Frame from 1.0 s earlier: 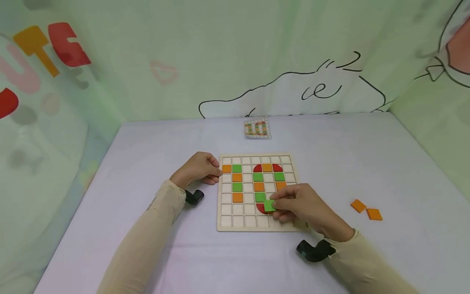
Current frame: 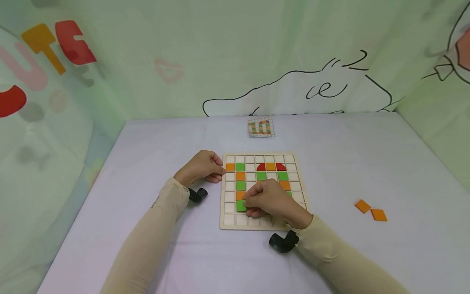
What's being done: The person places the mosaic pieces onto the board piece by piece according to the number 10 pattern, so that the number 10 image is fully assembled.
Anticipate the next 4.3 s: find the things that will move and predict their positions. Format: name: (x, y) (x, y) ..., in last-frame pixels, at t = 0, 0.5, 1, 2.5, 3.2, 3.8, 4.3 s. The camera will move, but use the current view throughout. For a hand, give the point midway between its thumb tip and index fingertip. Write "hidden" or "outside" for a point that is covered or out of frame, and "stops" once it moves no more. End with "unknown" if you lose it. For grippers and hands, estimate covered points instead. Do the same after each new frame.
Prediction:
orange square mosaic tile: (379, 215) (379, 215) (379, 215) (338, 211) (272, 202) (239, 204) (230, 205)
right hand: (254, 202) (255, 203) (320, 198) (350, 207) (286, 199) (252, 199) (244, 201)

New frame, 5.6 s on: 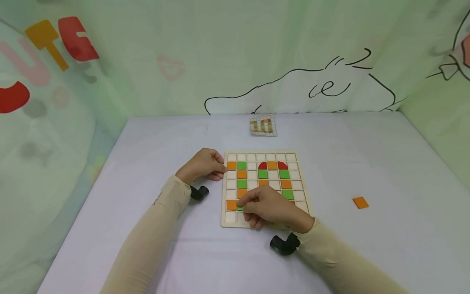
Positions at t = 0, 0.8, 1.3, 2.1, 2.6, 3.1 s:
orange square mosaic tile: (361, 203) (360, 202) (360, 201) (310, 192) (266, 201) (255, 203)
right hand: (251, 208) (338, 192) (371, 203) (321, 189) (278, 197) (268, 199)

